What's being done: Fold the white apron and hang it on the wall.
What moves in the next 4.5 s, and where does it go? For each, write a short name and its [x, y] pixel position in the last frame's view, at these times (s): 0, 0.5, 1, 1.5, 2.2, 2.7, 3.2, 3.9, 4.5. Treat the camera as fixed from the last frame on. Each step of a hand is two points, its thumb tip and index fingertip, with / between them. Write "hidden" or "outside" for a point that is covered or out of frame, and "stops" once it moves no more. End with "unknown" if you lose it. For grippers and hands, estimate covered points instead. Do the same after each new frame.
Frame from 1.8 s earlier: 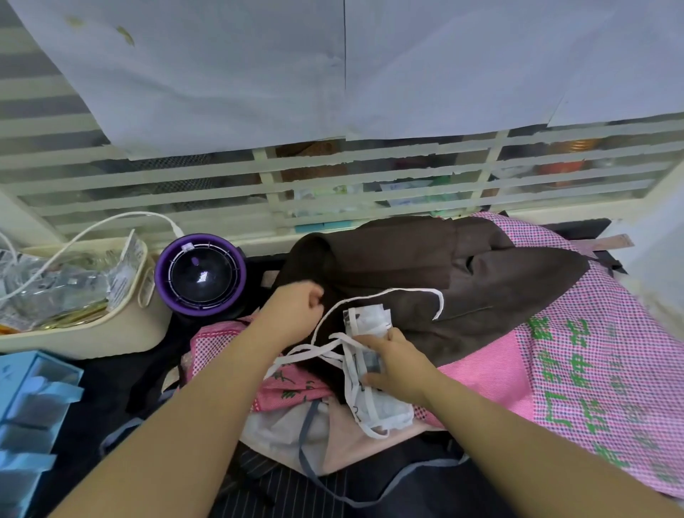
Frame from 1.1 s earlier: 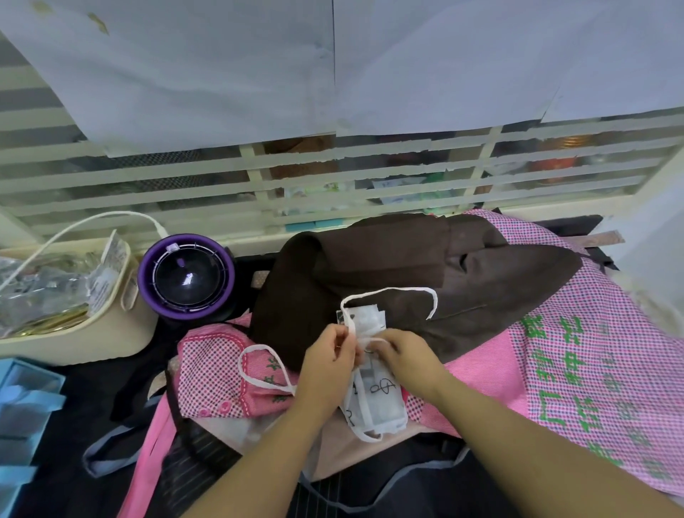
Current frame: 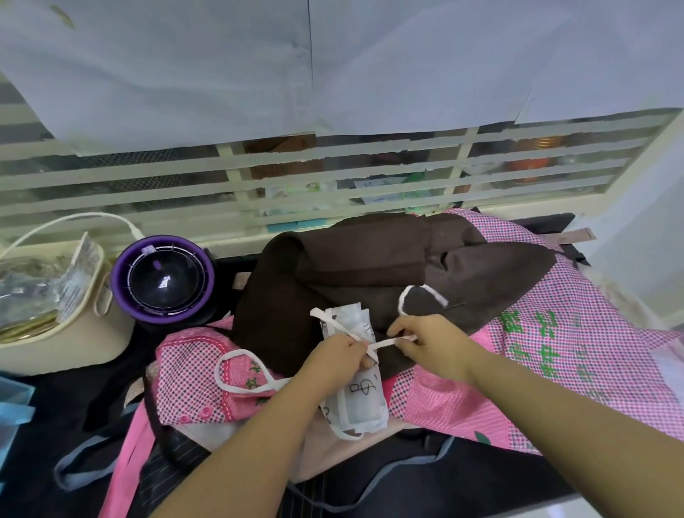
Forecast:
left hand: [363, 342]/[372, 361] [360, 342]/[377, 347] [384, 359]/[388, 360] [370, 362]/[383, 353] [359, 347]/[369, 346] [349, 346]/[343, 361] [364, 338]/[366, 344] [374, 354]/[374, 369] [378, 353]/[374, 344]
right hand: [397, 337]/[389, 335] [373, 423]/[368, 418] [381, 341]/[373, 351] [363, 343]/[360, 350] [494, 286]/[480, 305] [457, 293]/[469, 327] [381, 335]/[378, 351] [366, 331]/[376, 358] [375, 359]/[378, 358]

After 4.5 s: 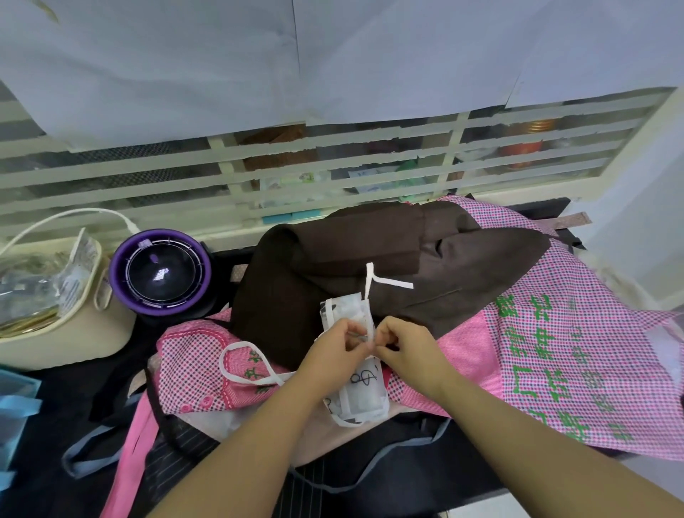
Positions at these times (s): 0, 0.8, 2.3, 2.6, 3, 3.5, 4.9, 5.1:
white patterned apron: [356, 361] [354, 364] [353, 368] [353, 369] [345, 372] [327, 392] hidden hidden
left hand: [374, 340]/[369, 331] [359, 342]/[361, 344] [343, 368]/[330, 371] [325, 380]/[323, 380] [283, 374]/[296, 347] [197, 299]/[205, 293] unknown
right hand: [371, 345]/[374, 345] [364, 349]/[370, 341] [398, 353]/[397, 361] [400, 355]/[399, 366] [346, 335]/[334, 331] [298, 333]/[311, 343] unknown

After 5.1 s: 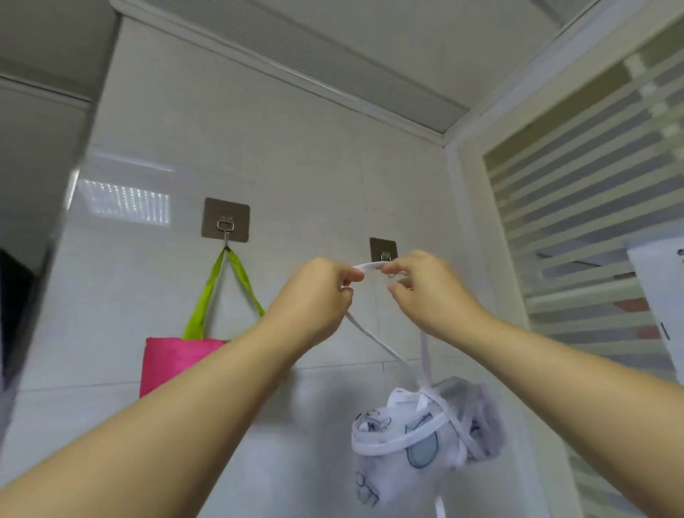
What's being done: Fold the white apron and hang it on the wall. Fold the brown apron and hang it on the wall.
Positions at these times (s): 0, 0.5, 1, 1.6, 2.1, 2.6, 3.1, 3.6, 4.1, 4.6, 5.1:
white patterned apron: [424, 438] [238, 392] [231, 388] [222, 443] [172, 472] hidden hidden hidden hidden hidden hidden
left hand: [342, 277]/[360, 265] [207, 218]/[226, 205] [204, 248]/[226, 215] [211, 290]/[223, 261] [263, 447]/[280, 418] unknown
right hand: [390, 279]/[379, 267] [271, 228]/[255, 218] [251, 246]/[234, 227] [233, 309]/[222, 297] [309, 477]/[292, 453] unknown

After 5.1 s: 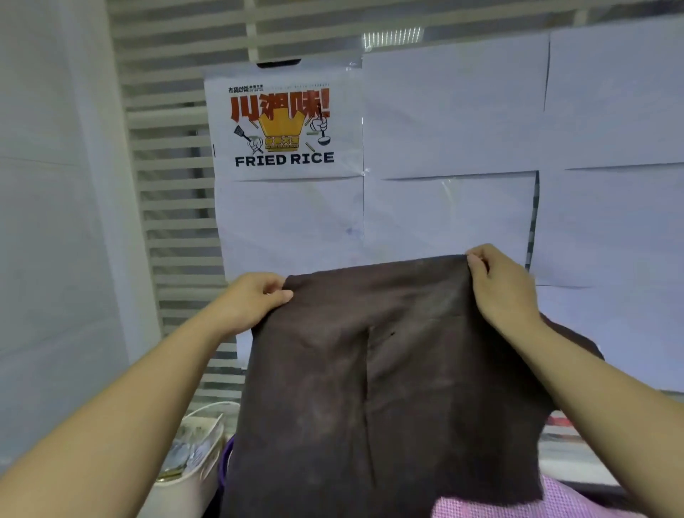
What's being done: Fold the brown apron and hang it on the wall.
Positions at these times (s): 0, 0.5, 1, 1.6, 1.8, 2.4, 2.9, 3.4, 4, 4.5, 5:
brown apron: [390, 390] [373, 438] [359, 416] [422, 431] [460, 488] outside outside outside outside outside outside
left hand: [289, 292]/[290, 302] [321, 273]/[327, 282] [350, 343]/[348, 331] [314, 300]/[322, 293] [385, 365]/[408, 349] outside/[388, 517] [377, 444]/[381, 465] outside/[313, 514] outside outside [308, 468]/[300, 477]
right hand: [475, 251]/[464, 259] [433, 343]/[438, 345] [400, 284]/[395, 288] [466, 358]/[468, 359] [516, 431]/[508, 431] outside outside outside outside outside [503, 475]/[511, 479]

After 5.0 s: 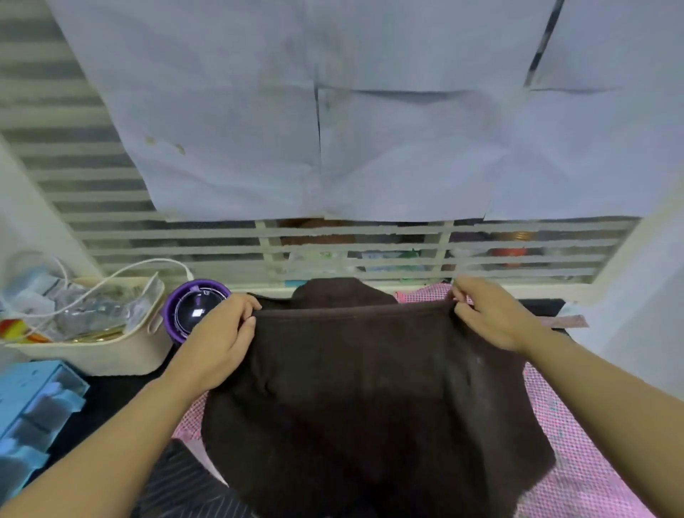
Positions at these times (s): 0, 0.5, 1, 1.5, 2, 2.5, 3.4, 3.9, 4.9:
brown apron: [369, 401] [341, 260] [338, 299] [331, 315] [336, 278] [370, 306] [421, 270] [382, 400] [375, 395]
left hand: [255, 317]/[245, 327] [201, 114]/[178, 122] [228, 233]/[201, 225] [227, 240]/[215, 251] [181, 137]/[178, 160] [241, 237]/[228, 244] [212, 327]/[242, 293] [218, 472]/[263, 442] [239, 366]/[238, 366]
right hand: [458, 304]/[467, 307] [504, 114]/[520, 131] [489, 83]/[504, 125] [461, 134]/[501, 170] [445, 193]/[466, 192] [484, 180]/[526, 201] [604, 314]/[585, 262] [556, 479]/[526, 449] [502, 348]/[500, 346]

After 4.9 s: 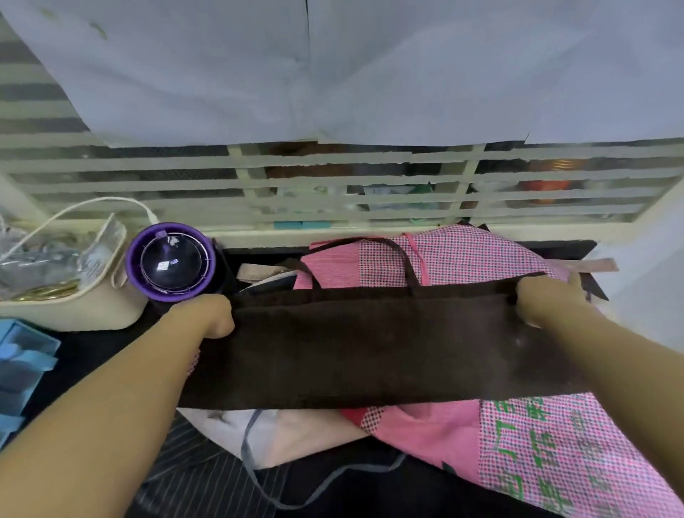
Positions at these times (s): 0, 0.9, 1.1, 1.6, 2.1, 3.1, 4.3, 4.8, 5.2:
brown apron: [379, 349] [377, 339] [381, 338] [385, 337] [367, 340] [372, 343] [388, 347] [391, 369] [373, 382]
left hand: [224, 320]/[224, 320] [248, 320]/[228, 292] [322, 307]/[326, 288] [321, 295]/[326, 273] [403, 354]/[388, 317] [400, 356]/[388, 316] [266, 386]/[274, 398] [172, 341]/[204, 334] [84, 314]/[78, 308]
right hand: [526, 298]/[522, 294] [492, 289]/[489, 276] [421, 304]/[416, 288] [425, 287]/[424, 282] [505, 353]/[503, 338] [532, 304]/[533, 296] [337, 391]/[325, 372] [349, 414]/[338, 400] [346, 425]/[332, 406]

